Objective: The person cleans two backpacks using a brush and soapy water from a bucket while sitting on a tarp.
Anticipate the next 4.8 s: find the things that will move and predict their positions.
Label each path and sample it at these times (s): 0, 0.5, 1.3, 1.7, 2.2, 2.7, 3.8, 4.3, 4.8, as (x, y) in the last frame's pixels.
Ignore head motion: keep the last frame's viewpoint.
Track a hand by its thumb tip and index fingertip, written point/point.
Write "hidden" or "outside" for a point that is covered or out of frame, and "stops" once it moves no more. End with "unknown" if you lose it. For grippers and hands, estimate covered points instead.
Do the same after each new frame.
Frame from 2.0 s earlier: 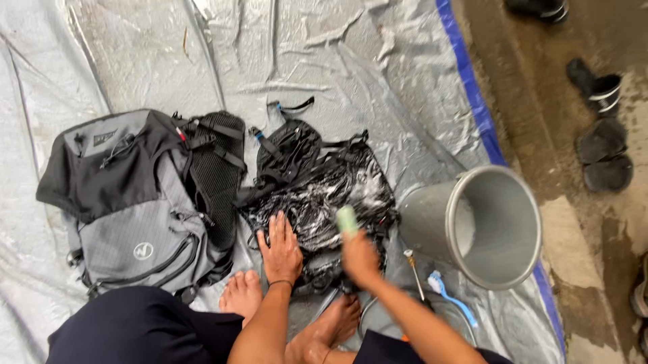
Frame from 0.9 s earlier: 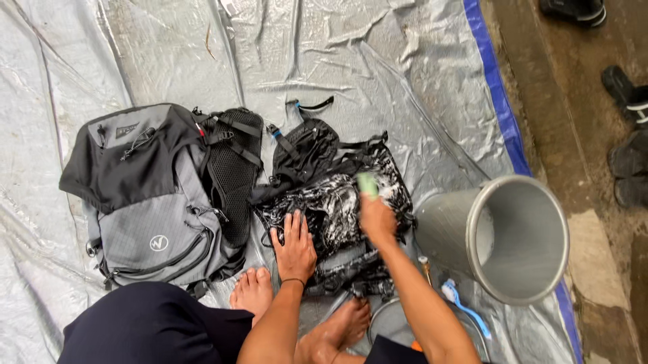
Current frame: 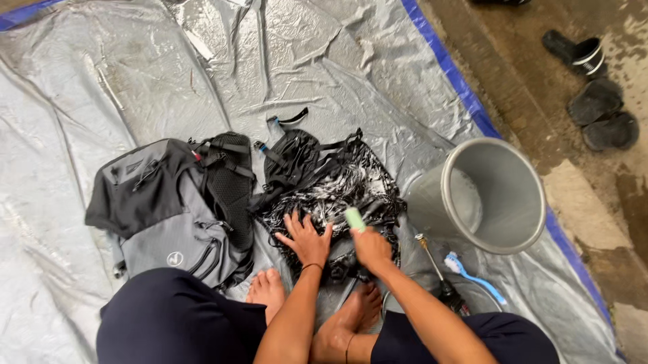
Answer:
light green scrub brush: (354, 219) (343, 225) (342, 214) (400, 210) (442, 202) (481, 195) (369, 196) (326, 219) (358, 169)
left hand: (329, 225)/(307, 220) (325, 225)/(326, 200) (331, 236)/(309, 206) (332, 239)/(310, 209) (356, 244)/(356, 218) (347, 257)/(330, 228) (334, 257)/(318, 230) stops
right hand: (355, 235)/(370, 242) (345, 235)/(362, 241) (340, 227)/(359, 230) (402, 224)/(426, 227) (445, 224)/(451, 224) (481, 203)/(475, 204) (372, 218)/(379, 225) (338, 223)/(349, 210) (351, 183)/(364, 181)

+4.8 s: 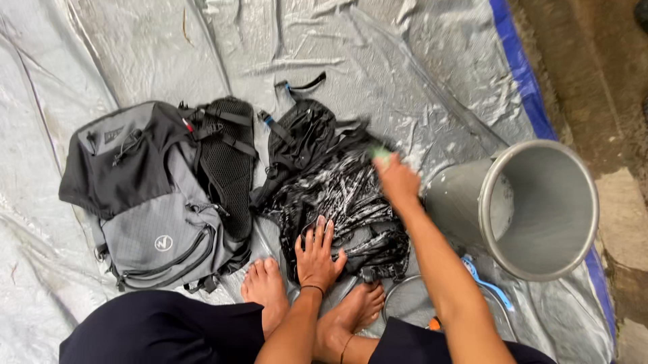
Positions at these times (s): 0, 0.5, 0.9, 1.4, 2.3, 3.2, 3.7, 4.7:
light green scrub brush: (382, 158) (370, 147) (379, 142) (345, 163) (343, 225) (381, 168) (361, 153) (341, 238)
right hand: (372, 175)/(386, 171) (358, 161)/(371, 169) (374, 159)/(380, 172) (356, 179)/(362, 180) (353, 234)/(369, 239) (370, 193)/(386, 198) (351, 173)/(362, 188) (346, 245)/(371, 240)

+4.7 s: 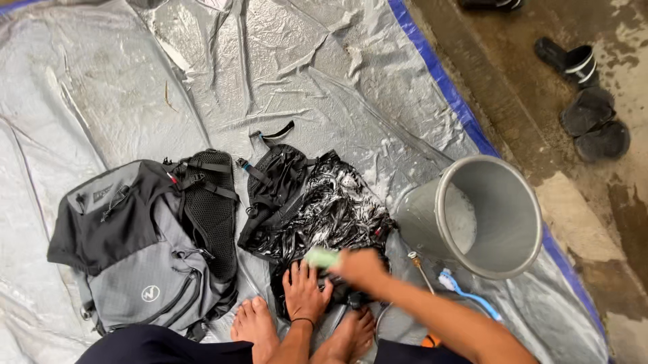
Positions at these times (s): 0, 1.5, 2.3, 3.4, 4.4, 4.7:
light green scrub brush: (323, 259) (330, 216) (374, 216) (366, 238) (372, 279) (368, 260)
soapy black backpack: (317, 222) (314, 222) (322, 225) (332, 243) (325, 255) (328, 266)
left hand: (326, 280)/(311, 251) (330, 275)/(313, 246) (333, 277)/(319, 245) (329, 281)/(321, 269) (322, 235)/(310, 229) (321, 259)/(311, 248)
right hand: (329, 265)/(352, 257) (332, 232)/(333, 239) (367, 227)/(375, 244) (357, 264)/(372, 260) (379, 307)/(392, 303) (372, 276)/(381, 283)

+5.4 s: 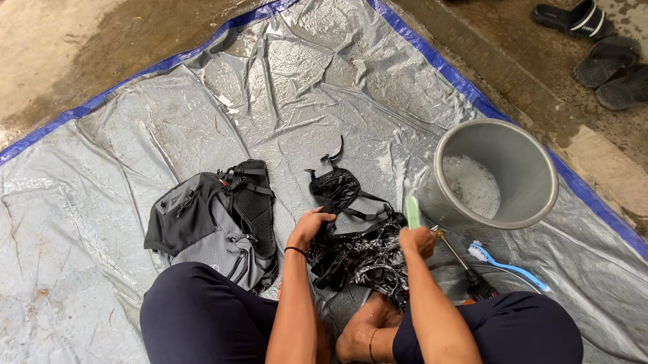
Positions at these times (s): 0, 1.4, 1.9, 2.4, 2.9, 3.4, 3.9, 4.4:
light green scrub brush: (412, 213) (460, 169) (459, 161) (459, 151) (315, 229) (347, 194) (321, 215) (317, 221)
soapy black backpack: (359, 246) (364, 236) (363, 234) (361, 240) (360, 230) (353, 235) (363, 230) (361, 229)
left hand: (340, 220)/(336, 212) (332, 212)/(300, 196) (342, 237)/(334, 217) (342, 252)/(323, 226) (329, 258)/(320, 238) (346, 266)/(324, 233) (347, 266)/(328, 238) (329, 257)/(329, 240)
right hand: (407, 234)/(413, 238) (453, 175)/(454, 181) (446, 201)/(462, 205) (454, 164)/(446, 165) (318, 239)/(334, 234) (341, 208)/(356, 210) (328, 223)/(342, 222) (324, 230)/(335, 227)

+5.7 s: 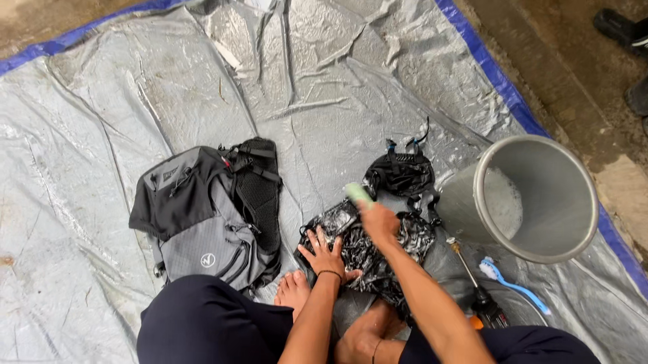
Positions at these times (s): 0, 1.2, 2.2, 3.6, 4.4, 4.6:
light green scrub brush: (358, 195) (345, 214) (357, 207) hidden (387, 206) (359, 223)
soapy black backpack: (375, 238) (376, 239) (376, 238) (380, 248) (367, 252) (360, 251)
left hand: (357, 278)/(339, 243) (355, 279)/(339, 243) (352, 271)/(340, 244) (344, 241)/(354, 224) (337, 246)/(333, 227) (337, 249)/(340, 223)
right hand: (354, 213)/(368, 223) (352, 226)/(365, 235) (357, 228)/(377, 234) (477, 229)/(479, 231) (396, 204)/(395, 227) (366, 233)/(383, 225)

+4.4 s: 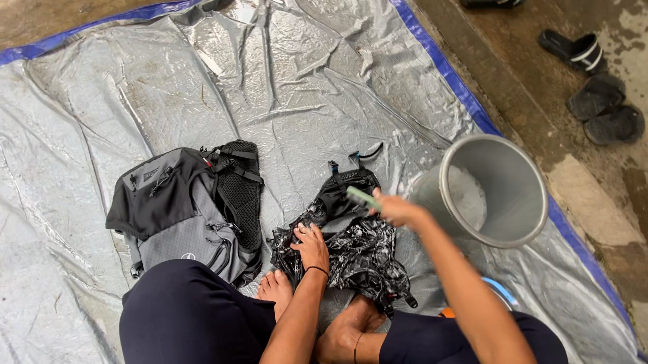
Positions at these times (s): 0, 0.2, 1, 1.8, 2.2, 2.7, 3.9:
light green scrub brush: (363, 198) (339, 217) (364, 181) (359, 168) (345, 178) (335, 223) (457, 195)
soapy black backpack: (346, 245) (340, 245) (335, 241) (336, 236) (335, 234) (341, 237) (346, 235)
left hand: (318, 241)/(313, 222) (318, 244)/(321, 218) (321, 243)/(321, 218) (323, 244)/(322, 216) (325, 246)/(324, 218) (326, 244)/(323, 217) (326, 240)/(331, 214)
right hand: (371, 196)/(371, 217) (345, 226)/(361, 219) (358, 198)/(372, 200) (349, 185)/(365, 188) (344, 198)/(357, 203) (340, 234)/(357, 233) (437, 219)/(437, 213)

